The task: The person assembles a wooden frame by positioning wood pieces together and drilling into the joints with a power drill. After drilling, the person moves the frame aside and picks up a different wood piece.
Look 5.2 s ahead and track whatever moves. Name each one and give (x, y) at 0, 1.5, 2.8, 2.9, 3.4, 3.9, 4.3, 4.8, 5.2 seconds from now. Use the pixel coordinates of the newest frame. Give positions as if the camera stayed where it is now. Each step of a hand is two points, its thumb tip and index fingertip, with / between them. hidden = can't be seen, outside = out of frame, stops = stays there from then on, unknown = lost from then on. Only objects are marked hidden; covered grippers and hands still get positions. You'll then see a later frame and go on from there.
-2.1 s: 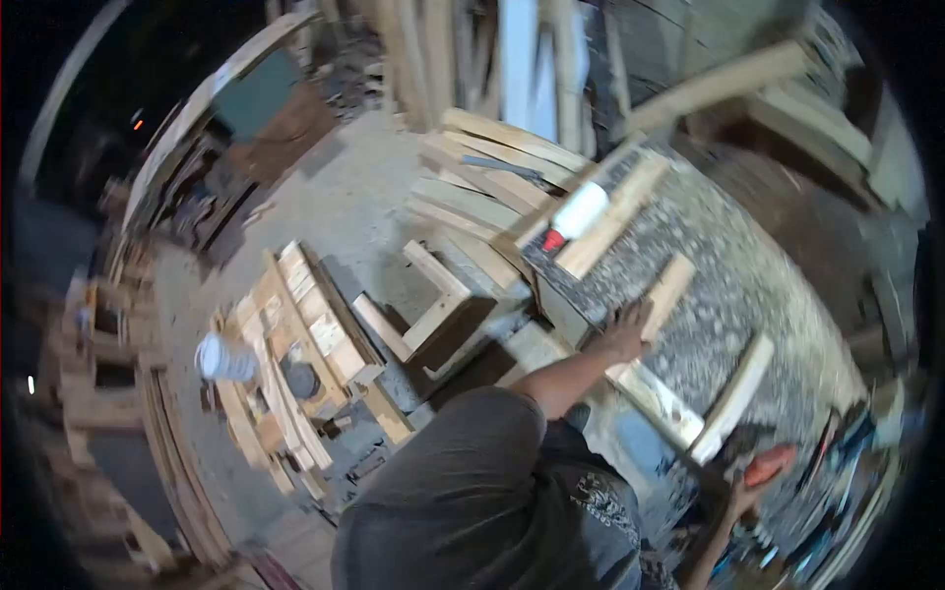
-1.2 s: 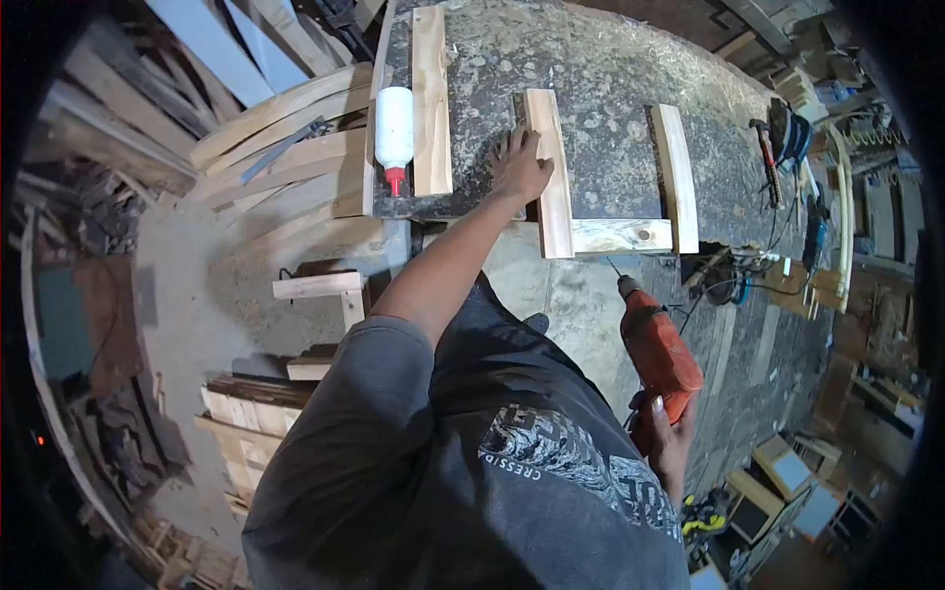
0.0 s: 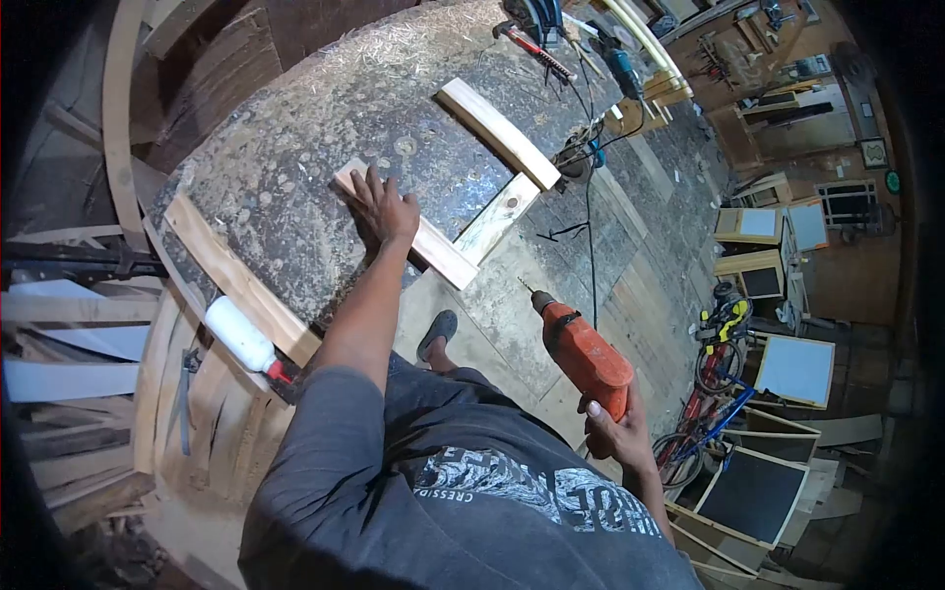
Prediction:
orange power drill: (586, 357) (534, 256) (519, 241) (515, 240) (520, 232) (537, 231) (529, 237) stops
U-shaped wooden frame: (472, 199) (492, 185) stops
left hand: (404, 197)/(394, 177) (443, 162)/(422, 146) stops
right hand: (584, 407)/(609, 357) (545, 283)/(558, 248) (529, 277)/(534, 221) (525, 276)/(530, 217) (530, 265)/(535, 215) (548, 262)/(557, 224) (535, 267)/(550, 228) (531, 269)/(545, 228) (531, 269)/(542, 223)

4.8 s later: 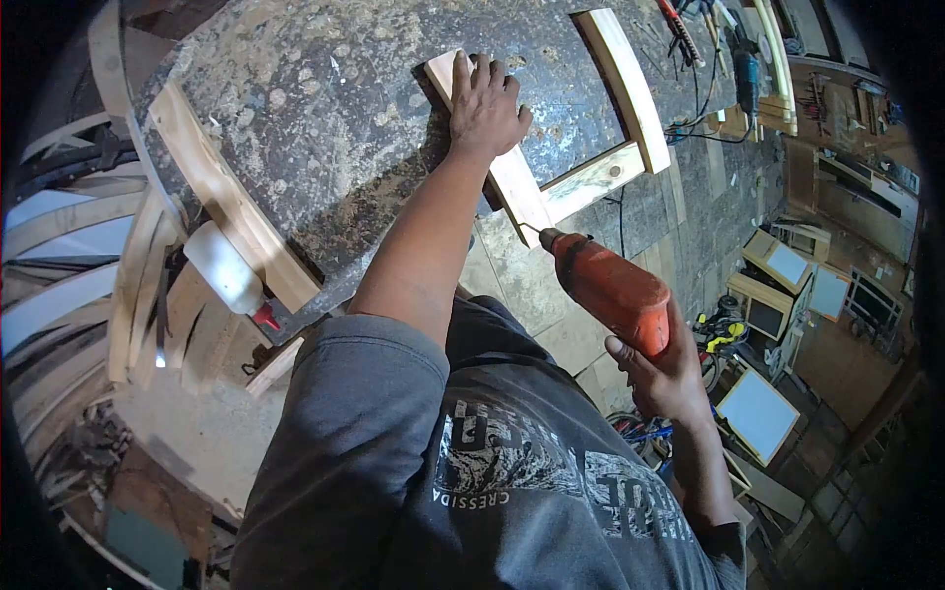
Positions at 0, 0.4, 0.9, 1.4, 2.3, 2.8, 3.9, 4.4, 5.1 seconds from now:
orange power drill: (611, 289) (611, 287) (605, 287) (612, 277) (605, 275) (605, 275) (806, 451) (812, 333) (835, 285)
left hand: (524, 104)/(505, 75) (523, 105)/(504, 76) (523, 105)/(505, 77) (523, 106)/(505, 76) (522, 104)/(504, 76) (527, 101)/(508, 75) (520, 98)/(507, 66) (775, 335)/(770, 323) (807, 294)/(797, 303)
right hand: (607, 341)/(637, 280) (607, 339)/(637, 273) (607, 337)/(633, 260) (609, 330)/(633, 257) (600, 328)/(627, 262) (607, 337)/(631, 255) (789, 466)/(800, 448) (806, 353)/(808, 329) (830, 309)/(830, 282)

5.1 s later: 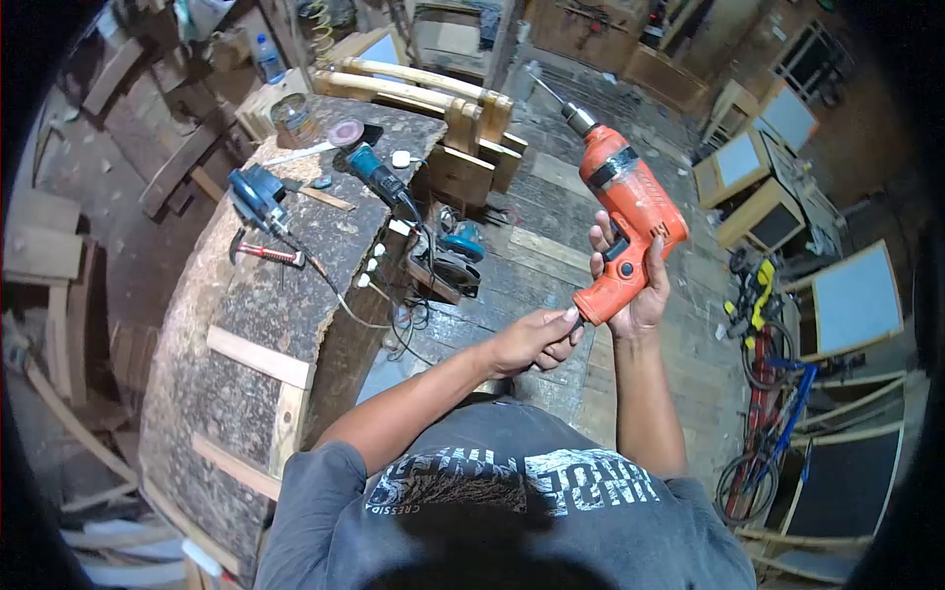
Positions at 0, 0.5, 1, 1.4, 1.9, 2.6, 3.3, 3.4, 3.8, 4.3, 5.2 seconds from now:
orange power drill: (628, 199) (584, 207) (479, 319) (292, 499) (247, 526) (243, 522) (240, 516) (241, 516) (243, 513) stops
left hand: (573, 308)/(573, 342) (493, 324)/(505, 325) (251, 476)/(258, 470) (228, 447)/(210, 440) (229, 436)/(208, 423) (231, 433)/(218, 421) stops
right hand: (666, 242)/(619, 210) (620, 230)/(576, 225) (531, 338)/(497, 322) (297, 533)/(315, 496) (254, 559)/(254, 515) (246, 554)/(249, 509) (246, 543)/(239, 499) (245, 542)/(239, 498) (246, 539)/(243, 498) (247, 537)/(241, 497) (256, 535)/(246, 493)

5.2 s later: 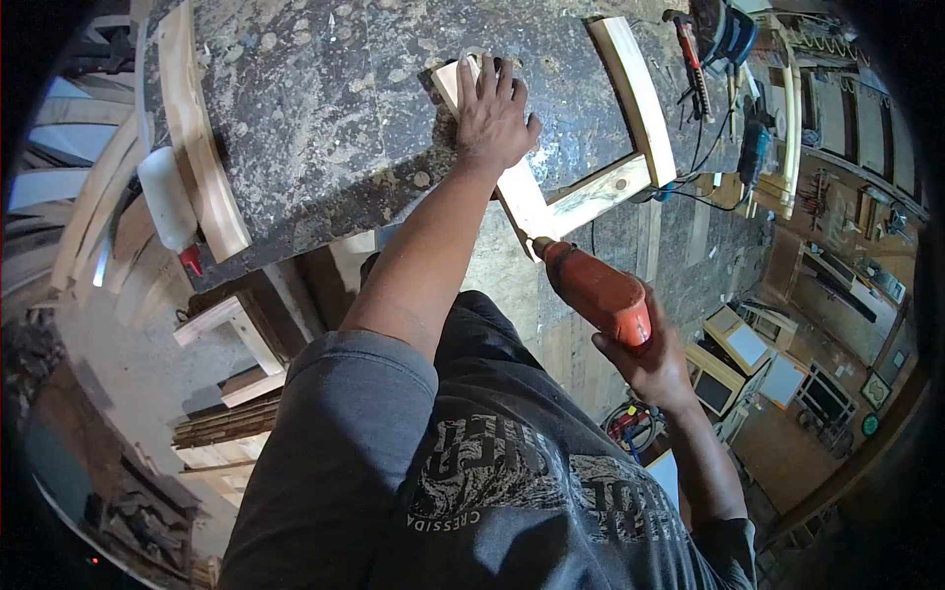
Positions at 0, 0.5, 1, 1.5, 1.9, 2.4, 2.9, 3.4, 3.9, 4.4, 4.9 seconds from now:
orange power drill: (596, 291) (584, 285) (611, 307) (628, 339) (622, 331) (623, 329) (621, 327) (618, 317) (612, 315) (594, 300) (594, 301)
right hand: (596, 340)/(623, 276) (581, 330)/(608, 273) (612, 363)/(643, 297) (620, 388)/(652, 332) (616, 382)/(646, 324) (615, 380)/(648, 320) (614, 377)/(649, 314) (611, 365)/(644, 305) (607, 362)/(638, 303) (591, 346)/(621, 286) (588, 348)/(618, 291)

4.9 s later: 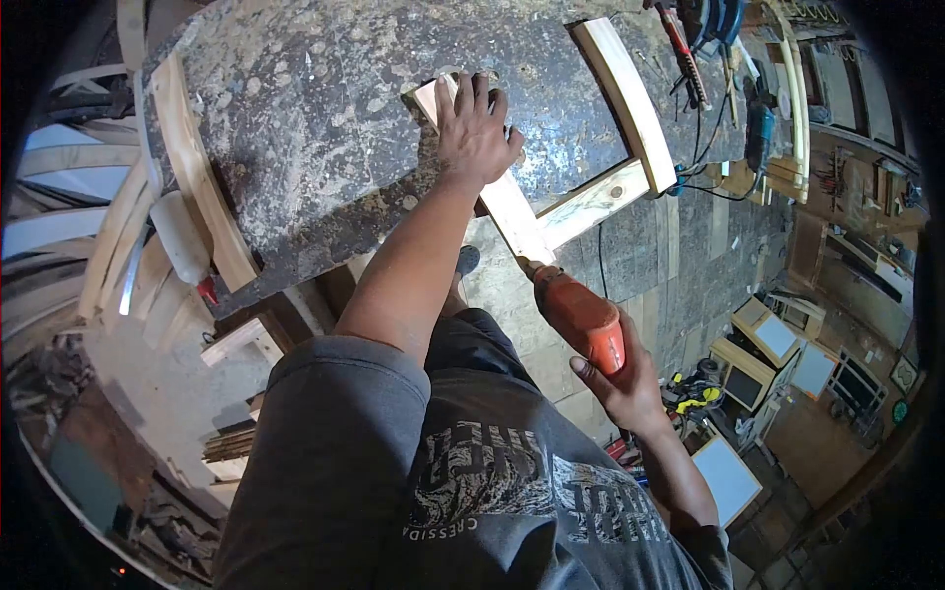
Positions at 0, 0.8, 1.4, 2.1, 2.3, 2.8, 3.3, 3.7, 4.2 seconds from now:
orange power drill: (579, 313) (688, 357) (731, 309) (759, 278) (761, 272) (763, 229) (758, 230) (725, 270) (729, 266)
U-shaped wooden frame: (570, 168) (570, 168) (567, 158) (496, 148) (497, 150) (496, 149) (481, 158) (484, 166) (521, 170)
left hand: (516, 128)/(496, 90) (515, 131)/(497, 94) (607, 221)/(607, 183) (517, 167)/(498, 119) (490, 139)/(443, 114) (526, 161)/(453, 192) (510, 172)/(428, 184) (518, 201)/(498, 211) (569, 193)/(542, 202)
right hand: (573, 362)/(606, 301) (682, 395)/(701, 361) (730, 331)/(735, 309) (759, 310)/(771, 267) (762, 306)/(772, 257) (774, 265)/(775, 213) (782, 256)/(773, 196) (748, 286)/(734, 235) (755, 284)/(739, 233)

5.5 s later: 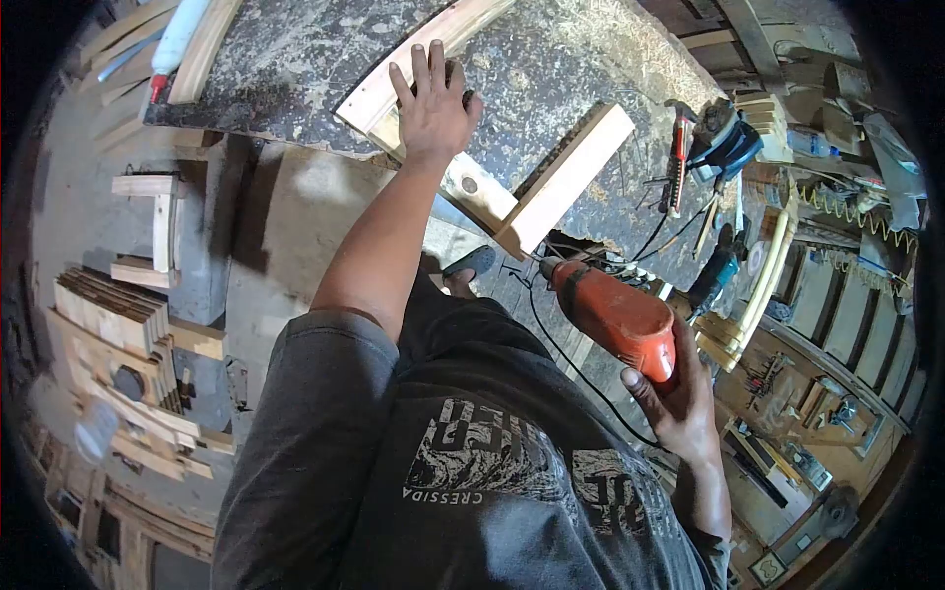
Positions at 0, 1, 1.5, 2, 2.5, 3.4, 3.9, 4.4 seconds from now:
orange power drill: (614, 316) (601, 330) (597, 331) (599, 305) (597, 301) (591, 296) (584, 292) (577, 290)
right hand: (622, 374)/(659, 307) (607, 387)/(645, 316) (610, 386)/(634, 318) (614, 359)/(633, 286) (608, 354)/(632, 283) (602, 350)/(625, 280) (598, 345)/(621, 273) (591, 341)/(612, 272)

